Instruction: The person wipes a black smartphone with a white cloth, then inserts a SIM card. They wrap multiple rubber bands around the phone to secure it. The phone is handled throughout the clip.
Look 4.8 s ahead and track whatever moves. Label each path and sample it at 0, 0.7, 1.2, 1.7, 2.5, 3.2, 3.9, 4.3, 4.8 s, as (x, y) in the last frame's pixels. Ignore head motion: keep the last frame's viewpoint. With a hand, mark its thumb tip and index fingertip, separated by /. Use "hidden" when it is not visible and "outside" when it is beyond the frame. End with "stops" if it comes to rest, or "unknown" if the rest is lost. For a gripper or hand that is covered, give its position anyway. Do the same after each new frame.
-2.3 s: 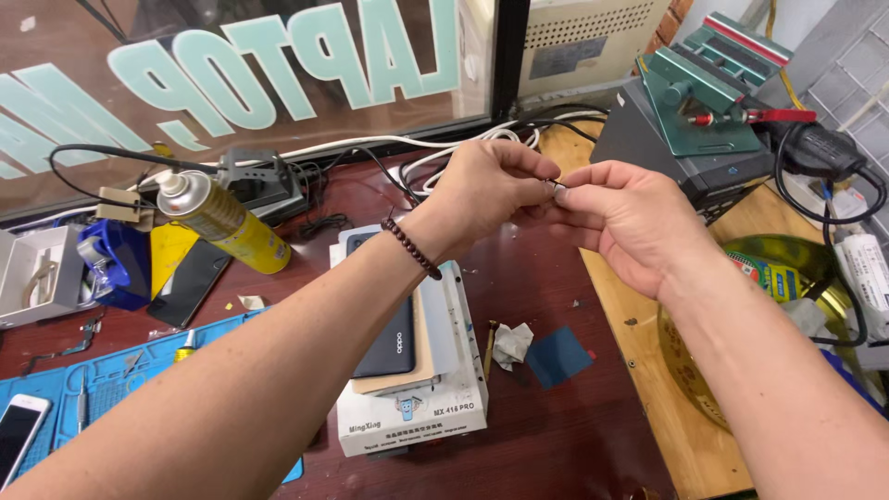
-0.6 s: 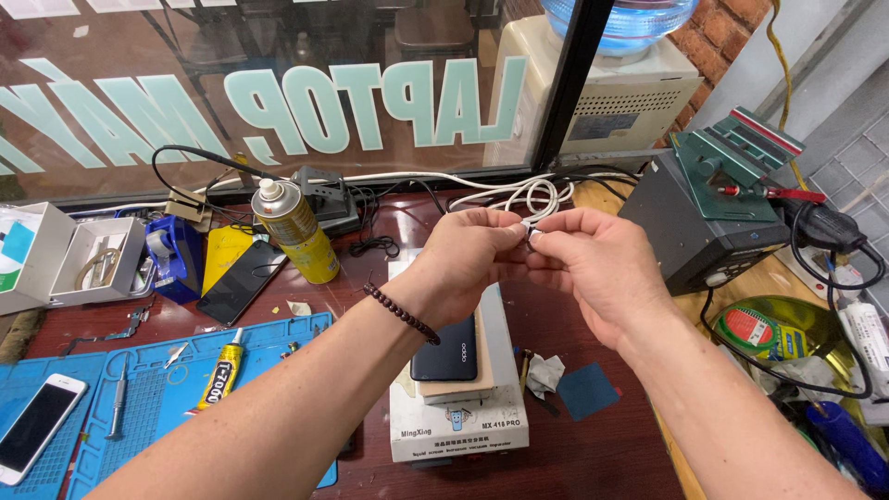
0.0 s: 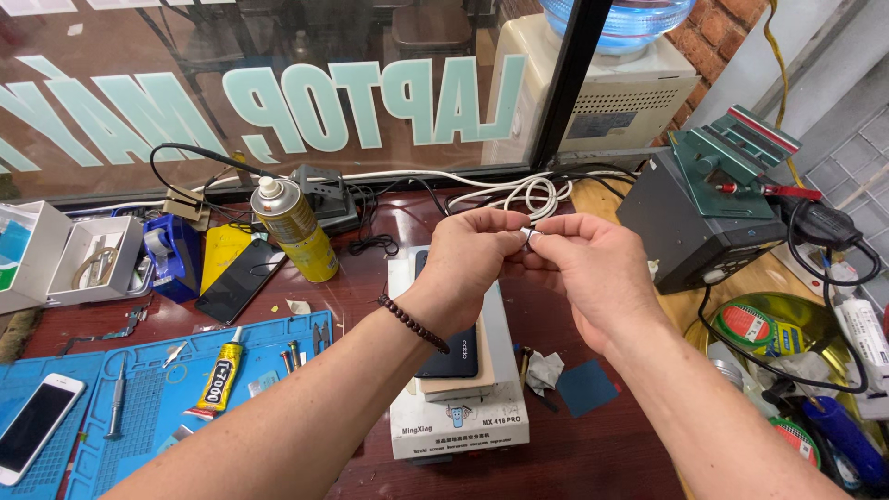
black Oppo smartphone: (450, 340) (450, 340) (450, 340) (449, 294) (399, 259) (412, 287) stops
SIM tray with SIM card: (528, 233) (516, 244) (506, 259) (507, 261) (505, 195) (467, 243) (459, 246) (460, 251) hidden
left hand: (522, 233)/(528, 225) (505, 250)/(505, 249) (483, 258)/(479, 262) (481, 320)/(431, 279) (417, 255)/(426, 245) (409, 296)/(434, 275) (407, 291)/(428, 277) stops
right hand: (537, 237)/(535, 233) (516, 250)/(518, 236) (507, 260)/(508, 244) (508, 263)/(513, 248) (510, 195)/(513, 176) (471, 249)/(467, 227) (467, 251)/(455, 234) (468, 261)/(456, 244) (468, 272)/(459, 253)

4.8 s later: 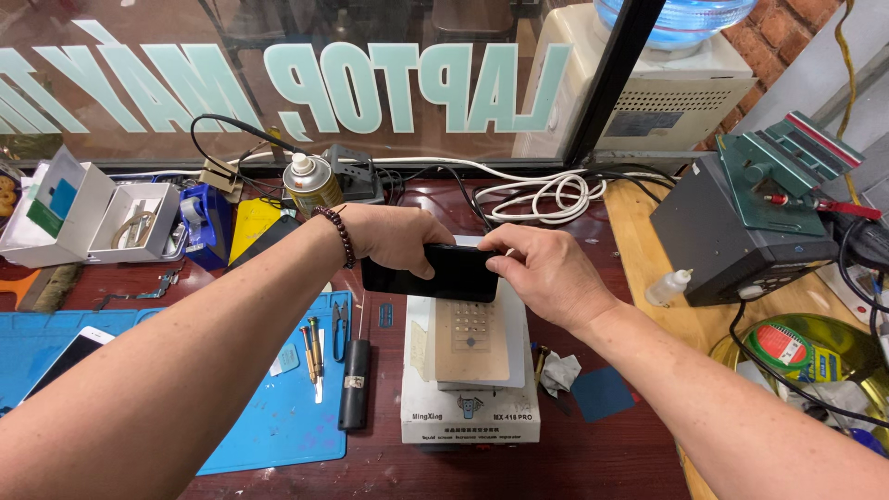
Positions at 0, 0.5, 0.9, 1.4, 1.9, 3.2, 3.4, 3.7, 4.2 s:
black Oppo smartphone: (432, 271) (460, 224) (426, 221) (334, 235) (253, 232) (168, 248) (142, 242) (128, 251) (97, 226)
left hand: (425, 281)/(446, 264) (455, 218)/(474, 199) (407, 194)/(430, 191) (331, 206)/(352, 208) (263, 204)/(272, 201) (158, 211)/(193, 210) (99, 175)/(146, 184) (100, 181)/(143, 193) (105, 253)/(124, 241)
right hand: (490, 265)/(483, 245) (478, 232)/(481, 191) (458, 222)/(456, 188) (369, 230)/(375, 208) (261, 244)/(280, 242) (194, 241)/(208, 245) (164, 248)/(181, 251) (143, 261)/(156, 265) (130, 228)/(140, 240)

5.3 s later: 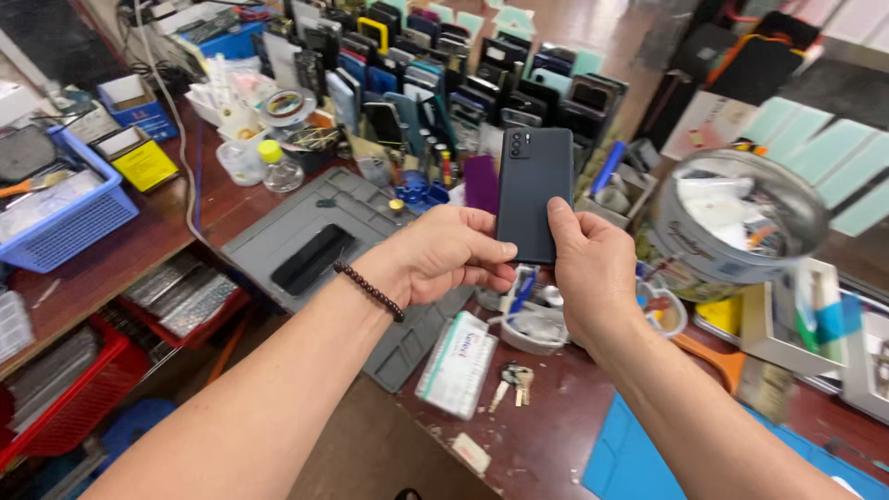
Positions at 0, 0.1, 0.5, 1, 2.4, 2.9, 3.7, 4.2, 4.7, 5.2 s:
black Oppo smartphone: (535, 194) (485, 181) (339, 154) (240, 145) (213, 121) (226, 116) (208, 126) (217, 119) (288, 134) (314, 150)
bunch of yellow rubber bands: hidden hidden hidden hidden hidden hidden hidden (217, 92) (310, 177) (309, 188)
left hand: (512, 245)/(515, 242) (468, 224)/(472, 227) (327, 115)/(353, 130) (240, 113)/(267, 122) (204, 91)/(233, 101) (221, 80)/(253, 89) (198, 92)/(230, 101) (210, 85)/(236, 94) (288, 99)/(313, 110) (318, 115)/(341, 132)
right hand: (558, 197)/(539, 227) (510, 187)/(494, 216) (359, 157)/(355, 182) (250, 133)/(245, 161) (328, 162)/(336, 164) (271, 62)/(276, 69) (326, 187)/(322, 187) (316, 150)/(322, 152) (411, 250)/(416, 254) (415, 259)/(418, 260)

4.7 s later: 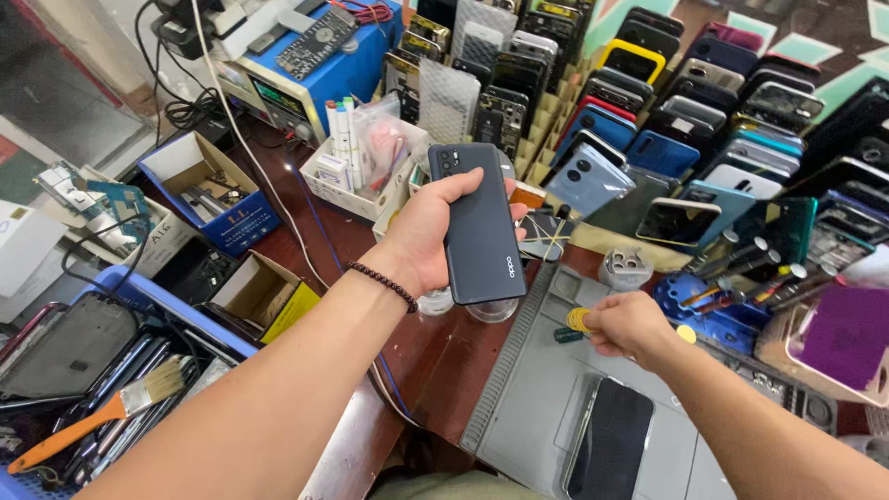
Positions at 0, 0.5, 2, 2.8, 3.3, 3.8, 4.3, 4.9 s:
black Oppo smartphone: (476, 224) (525, 249) (523, 255) (544, 217) (512, 152) (505, 145) (524, 186) (524, 209)
bunch of yellow rubber bands: (578, 319) (588, 340) stops
yellow rubber band: hidden (584, 329) (587, 192) (596, 111) (541, 105) (516, 127) (530, 168) (529, 189)
left hand: (477, 174)/(509, 186) (533, 200)/(563, 219) (546, 212)/(577, 229) (571, 158)/(599, 160) (501, 79)/(534, 94) (471, 93)/(503, 95) (462, 120)/(490, 116) (461, 153)/(489, 146)
right hand: (583, 322)/(585, 323) (587, 331)/(586, 330) (599, 197)/(593, 198) (616, 112)/(612, 121) (565, 170)/(571, 183) (565, 188)/(569, 190) (610, 196)/(599, 181) (604, 209)/(592, 195)

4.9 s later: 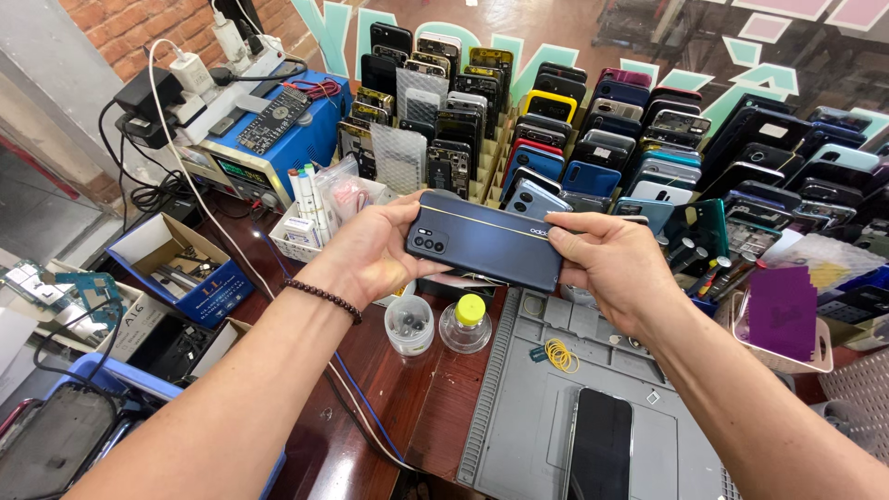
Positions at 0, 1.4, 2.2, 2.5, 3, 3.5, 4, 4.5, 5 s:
black Oppo smartphone: (485, 242) (483, 263) (464, 282) (472, 279) (475, 280) (493, 273) (465, 218) (444, 205) (455, 231)
yellow rubber band: (486, 224) (468, 260) (448, 284) (457, 281) (459, 282) (474, 274) (446, 238) (428, 220) (444, 244)
yellow rubber band: hidden hidden hidden (560, 348) (570, 327) (517, 180) (474, 164) (459, 192) (455, 216)
left hand: (419, 200)/(444, 190) (495, 205)/(507, 216) (465, 230)/(474, 234) (472, 223)/(483, 232) (474, 224)/(485, 232) (500, 209)/(505, 201) (434, 145)/(453, 152) (393, 155)/(407, 155) (396, 181)/(408, 183)
right hand: (554, 231)/(542, 220) (559, 225)/(554, 231) (567, 346)/(567, 341) (564, 349)/(570, 346) (572, 331)/(574, 337) (522, 186)/(521, 189) (511, 201)/(513, 202) (508, 234)/(516, 237) (516, 247)/(517, 229)

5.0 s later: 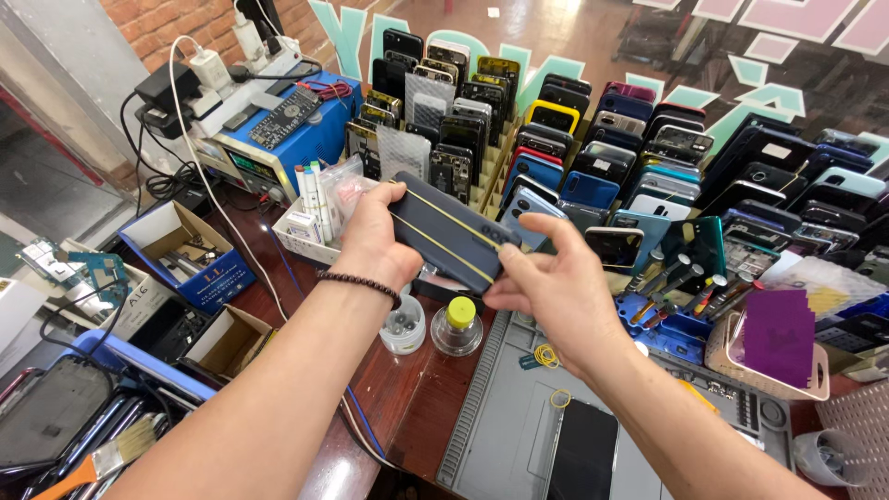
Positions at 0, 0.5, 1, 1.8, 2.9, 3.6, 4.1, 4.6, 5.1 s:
black Oppo smartphone: (453, 233) (455, 244) (483, 248) (463, 281) (468, 305) (451, 278) (460, 276) (500, 275) (490, 282)
yellow rubber band: (442, 246) (448, 256) (475, 262) (446, 284) (437, 302) (432, 274) (437, 273) (482, 273) (472, 280)
yellow rubber band: (454, 219) (458, 227) (490, 236) (476, 281) (478, 308) (450, 288) (470, 275) (518, 278) (508, 288)
yellow rubber band: hidden hidden hidden hidden (503, 233) (511, 259) (495, 220) (513, 215) (510, 219)
left hand: (399, 182)/(412, 185) (392, 192)/(412, 177) (441, 199)/(463, 206) (457, 240)/(476, 252) (497, 250)/(507, 250) (471, 215)/(495, 227) (464, 215)/(473, 224) (477, 209)/(501, 182) (475, 205)/(500, 195)
right hand: (509, 252)/(513, 235) (523, 261)/(519, 240) (532, 282)/(527, 266) (548, 376)/(554, 374) (527, 232)/(526, 239) (572, 236)/(549, 244) (527, 230)/(527, 197) (543, 230)/(539, 195) (544, 223)/(534, 211)

